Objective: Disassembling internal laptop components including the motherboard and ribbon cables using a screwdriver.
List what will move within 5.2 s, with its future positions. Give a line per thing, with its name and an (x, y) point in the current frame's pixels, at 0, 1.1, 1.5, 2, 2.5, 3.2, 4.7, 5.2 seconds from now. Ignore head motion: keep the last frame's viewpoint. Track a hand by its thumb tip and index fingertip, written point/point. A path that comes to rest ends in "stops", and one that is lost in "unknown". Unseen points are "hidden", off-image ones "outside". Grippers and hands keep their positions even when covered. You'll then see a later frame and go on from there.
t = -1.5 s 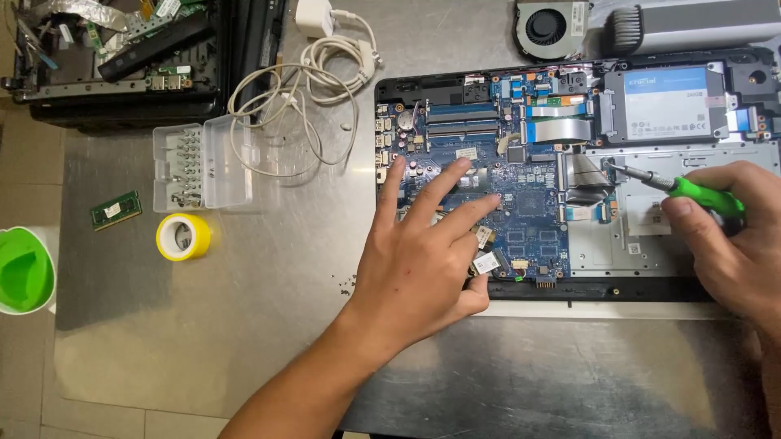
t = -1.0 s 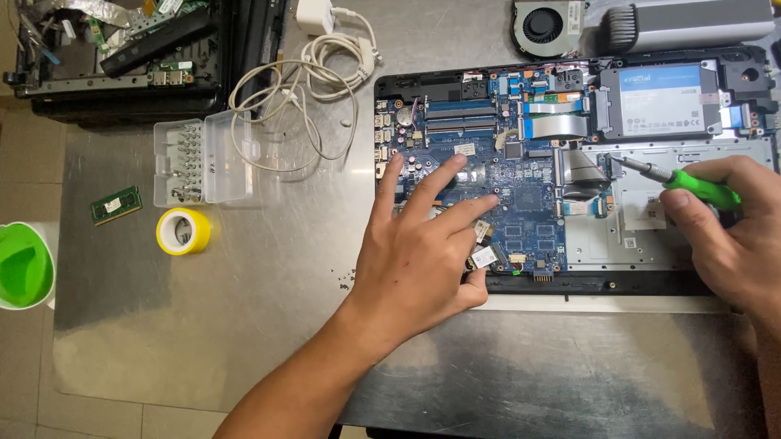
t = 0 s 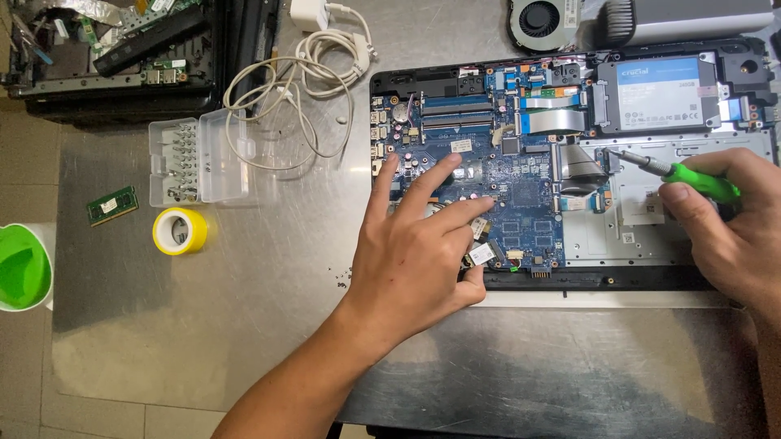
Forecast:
green-handled screwdriver: (693, 179) (694, 179) (689, 183) (517, 234) (530, 252) (593, 147) (627, 31) (624, 62)
opened laptop with blue motherboard: (577, 171) (577, 171) (577, 171) (577, 171) (577, 171) (577, 178) (587, 232) (589, 233)
thin metal screwdriver bit: (614, 152) (615, 152) (612, 159) (462, 232) (487, 182) (520, 118) (531, 33) (559, 87)
left hand: (474, 261)/(466, 240) (466, 258)/(451, 268) (467, 265)/(461, 273) (426, 230)/(443, 229) (343, 168)/(346, 107) (356, 105)/(371, 47) (367, 131)/(380, 119) (361, 132)/(374, 106)
right hand: (668, 182)/(679, 180) (668, 182)/(680, 178) (663, 191)/(678, 180) (494, 257)/(524, 263) (495, 263)/(515, 258) (583, 163)/(588, 149) (611, 47)/(635, 31) (625, 74)/(612, 55)

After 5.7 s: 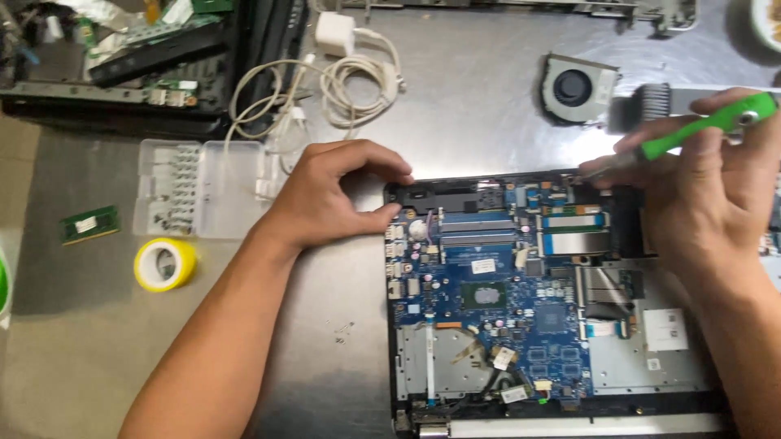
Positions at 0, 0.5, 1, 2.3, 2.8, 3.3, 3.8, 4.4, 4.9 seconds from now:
green-handled screwdriver: (683, 134) (667, 135) (649, 152) (596, 215) (505, 323) outside (632, 412) (608, 364) (485, 310)
opened laptop with blue motherboard: (580, 299) (572, 294) (570, 294) (541, 266) stops
thin metal screwdriver bit: (583, 178) (572, 178) (571, 178) (327, 270) (296, 290) stops
left hand: (399, 207)/(408, 172) (399, 201)/(421, 177) (399, 202)/(419, 179) (310, 295)/(317, 297) (278, 313)/(275, 290) outside (643, 398)/(670, 345) (623, 346)/(651, 293) (491, 314)/(519, 263)
right hand: (704, 132)/(699, 119) (672, 137)/(683, 121) (632, 162)/(656, 113) (623, 212)/(650, 200) (519, 335)/(543, 332) (593, 432)/(619, 415) outside outside (769, 167)/(777, 115)

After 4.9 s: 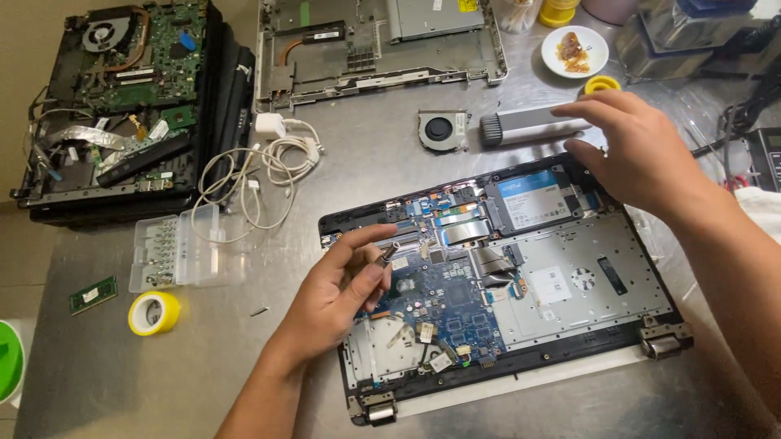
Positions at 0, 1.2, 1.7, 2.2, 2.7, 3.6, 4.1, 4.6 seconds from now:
green-handled screwdriver: (376, 268) (265, 279) (137, 301) (25, 314) (35, 314) (64, 305) (65, 304) (52, 306)
left hand: (378, 268)/(395, 232) (232, 273)/(251, 276) (132, 291)/(169, 268) (37, 296)/(39, 287) (48, 297)/(57, 286) (83, 298)/(83, 289) (86, 301)/(85, 291) (71, 297)/(72, 286)
right hand: (570, 146)/(557, 113) (403, 257)/(398, 237) (295, 279)/(294, 266) (168, 255)/(154, 244) (173, 267)/(157, 263) (156, 263)/(143, 256) (145, 283)/(147, 275) (122, 262)/(127, 261)

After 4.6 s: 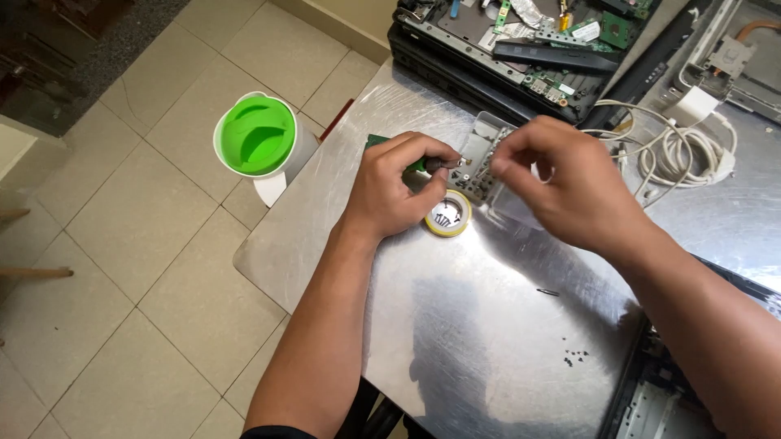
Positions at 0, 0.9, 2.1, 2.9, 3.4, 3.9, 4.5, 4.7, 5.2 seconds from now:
green-handled screwdriver: (421, 166) (538, 274) (409, 172) (419, 173) (421, 175) (425, 178) (673, 365) (708, 423) outside
short metal screwdriver bit: hidden hidden hidden hidden (521, 137) (567, 136) (740, 325) (760, 377) outside
left hand: (443, 170)/(454, 160) (584, 280)/(596, 249) (429, 157)/(435, 135) (443, 167)/(444, 144) (446, 168)/(451, 145) (449, 169)/(457, 149) (735, 365)/(756, 330) (771, 420)/outside outside
right hand: (496, 166)/(497, 166) (611, 259)/(615, 246) (475, 191)/(471, 183) (528, 135)/(521, 124) (518, 141)/(517, 137) (571, 126)/(570, 141) (761, 333)/(741, 323) outside/(765, 375) outside

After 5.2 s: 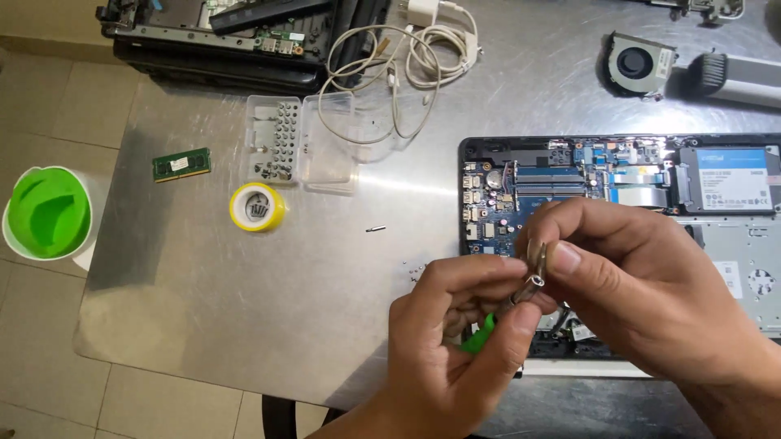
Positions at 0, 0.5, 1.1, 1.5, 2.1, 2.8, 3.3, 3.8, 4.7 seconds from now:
green-handled screwdriver: (488, 327) (552, 370) (631, 358) (648, 311) outside outside outside (757, 188) (726, 192)
short metal screwdriver bit: (541, 260) (590, 299) (672, 319) (662, 289) (703, 196) (677, 137) (689, 201) (674, 191) (673, 199)
left hand: (526, 313)/(519, 270) (594, 350)/(585, 312) (688, 349)/(679, 324) (705, 317)/(710, 275) (589, 187)/(583, 121) (474, 267)/(504, 132) (482, 274)/(523, 145) (490, 266)/(534, 142) (487, 269)/(535, 145)
right hand: (549, 247)/(533, 269) (609, 299)/(587, 302) (670, 315)/(664, 317) (651, 357)/(622, 294) outside outside outside (742, 193)/outside (727, 187)/(761, 164)

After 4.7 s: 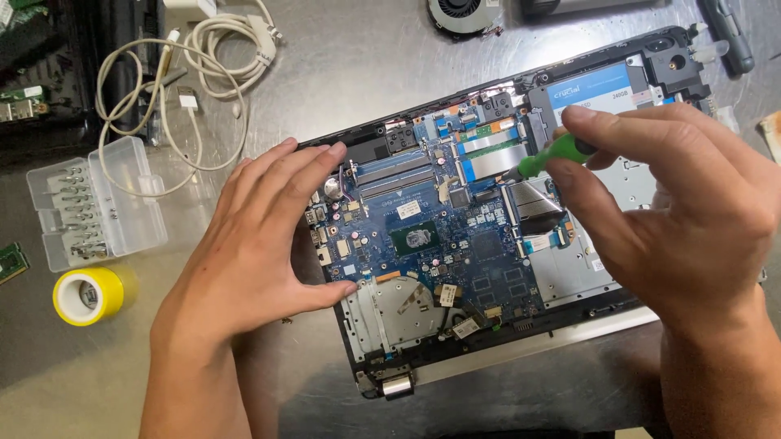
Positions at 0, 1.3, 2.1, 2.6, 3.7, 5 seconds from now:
left hand: (350, 293)/(338, 151) (350, 294)/(337, 154) (350, 292)/(339, 157) (350, 292)/(342, 157) (350, 292)/(342, 159) (353, 280)/(367, 205)
right hand: (553, 149)/(578, 115) (552, 161)/(577, 133) (573, 156)/(578, 123) (545, 171)/(579, 131) (584, 147)/(588, 118) (594, 155)/(604, 117)

